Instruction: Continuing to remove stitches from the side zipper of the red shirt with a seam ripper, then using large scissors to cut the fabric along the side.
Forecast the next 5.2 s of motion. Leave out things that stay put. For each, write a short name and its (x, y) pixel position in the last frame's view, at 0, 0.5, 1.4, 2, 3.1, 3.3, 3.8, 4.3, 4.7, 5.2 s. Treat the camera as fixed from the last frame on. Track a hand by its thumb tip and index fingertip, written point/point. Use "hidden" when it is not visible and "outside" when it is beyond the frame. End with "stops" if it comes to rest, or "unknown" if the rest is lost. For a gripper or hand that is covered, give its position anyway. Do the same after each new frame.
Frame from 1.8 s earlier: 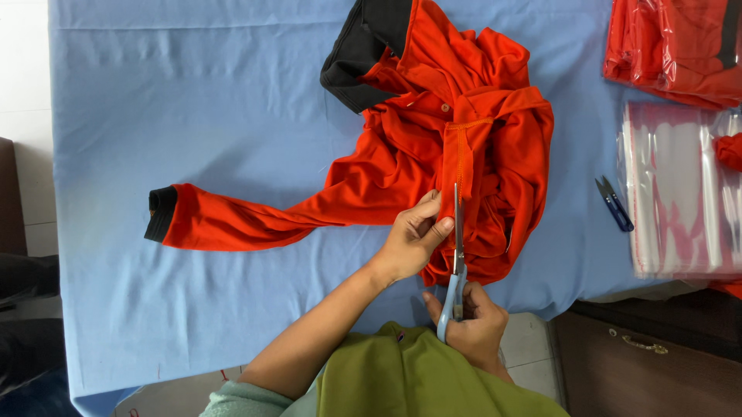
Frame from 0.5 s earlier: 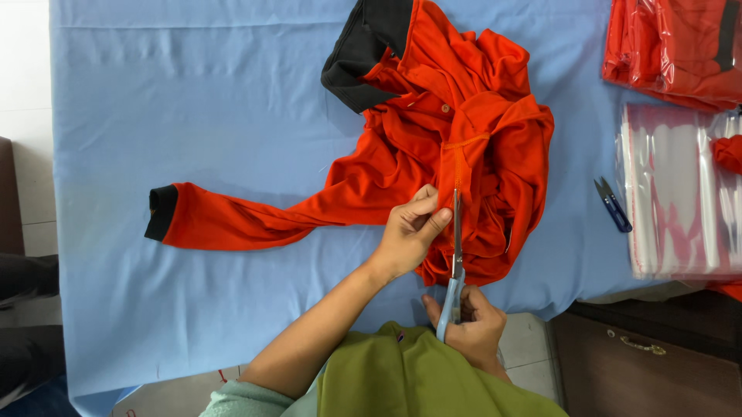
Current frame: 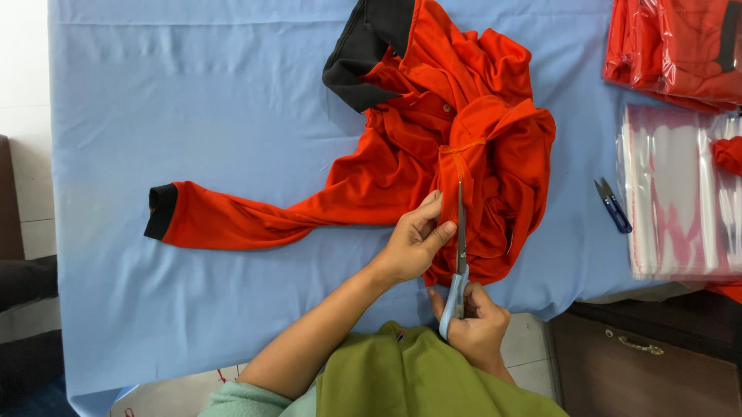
large scissors with light blue handles: (461, 266) (458, 271) (463, 269) (461, 270) (462, 266) (461, 266) (559, 231) (582, 169) stops
left hand: (458, 227)/(460, 234) (457, 225)/(461, 225) (459, 231)/(459, 237) (455, 222)/(457, 229) (454, 226)/(459, 231) (453, 225)/(456, 234) (439, 214)/(439, 177) (423, 201)/(429, 173) (428, 201)/(435, 184) (440, 246)/(452, 235)
right hand: (433, 298)/(460, 317) (426, 304)/(452, 317) (431, 302)/(460, 317) (436, 298)/(457, 320) (432, 297)/(461, 317) (431, 297)/(462, 315) (511, 260)/(523, 267) (584, 217)/(602, 204) (451, 190)/(449, 182) outside/(636, 400)

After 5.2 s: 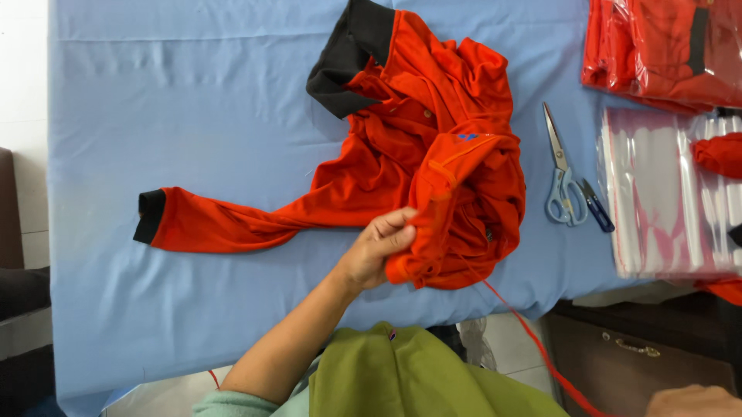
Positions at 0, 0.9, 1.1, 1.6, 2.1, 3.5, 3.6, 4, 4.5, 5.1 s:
red long-sleeved shirt with black collar: (423, 162) (453, 141) (438, 141) (400, 140) (358, 139) (353, 219) (344, 209) (328, 213) (327, 214) (337, 222)
thin red fabric strip: (545, 357) (488, 322) (475, 314) (475, 314) hidden (451, 120) (460, 117) hidden hidden hidden
left hand: (416, 243)/(428, 233) (317, 10)/(314, 22) unknown
right hand: outside/(622, 397) (559, 5)/(573, 11) unknown

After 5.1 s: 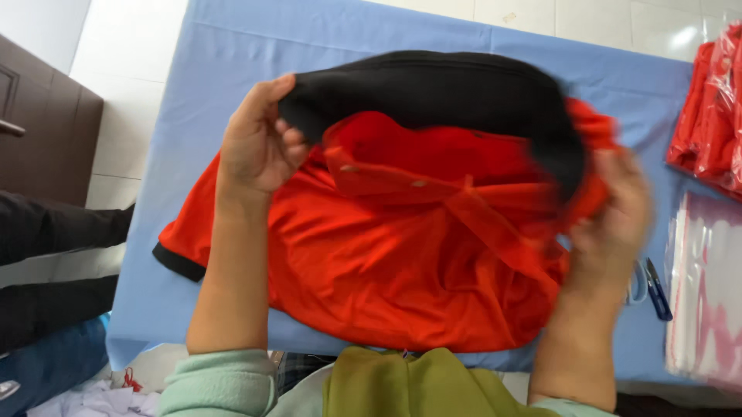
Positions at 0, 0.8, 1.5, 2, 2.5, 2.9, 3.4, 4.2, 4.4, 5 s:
red long-sleeved shirt with black collar: (400, 237) (394, 202) (398, 212) stops
left hand: (302, 83)/(298, 106) (437, 280)/(452, 244) (421, 297)/(416, 295) (443, 173)/(439, 165) (442, 175)/(440, 177) (443, 172)/(444, 170) (446, 170)/(446, 171) (448, 168)/(448, 167) (447, 166)/(449, 165) (427, 162)/(435, 159)
right hand: (585, 154)/(585, 137) (543, 100)/(545, 106) (439, 177)/(455, 176) (459, 182)/(463, 184) (456, 179)/(460, 179) (456, 177)/(458, 176) (467, 177)/(473, 181) (458, 173)/(454, 172) (454, 174)/(454, 170) (443, 168)/(443, 166)

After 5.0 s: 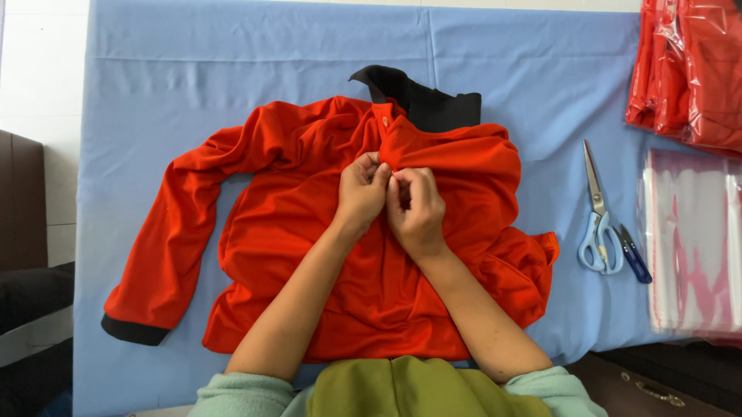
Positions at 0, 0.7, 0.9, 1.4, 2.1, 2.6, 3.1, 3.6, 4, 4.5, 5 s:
left hand: (385, 172)/(393, 168) (409, 186)/(413, 184) (409, 167)/(408, 147) (413, 147)/(407, 147) (418, 160)/(417, 157) (416, 157)/(417, 153) (416, 156)/(417, 152) (410, 151)/(415, 149) (405, 154)/(416, 153) (411, 155)/(417, 145) (437, 194)/(428, 184)
right hand: (397, 183)/(397, 181) (413, 163)/(430, 158) (429, 164)/(432, 165) (437, 170)/(450, 175) (426, 160)/(428, 158) (425, 159)/(427, 159) (429, 159)/(427, 158) (419, 162)/(421, 163) (417, 163)/(422, 163) (417, 173)/(419, 172) (437, 161)/(443, 155)

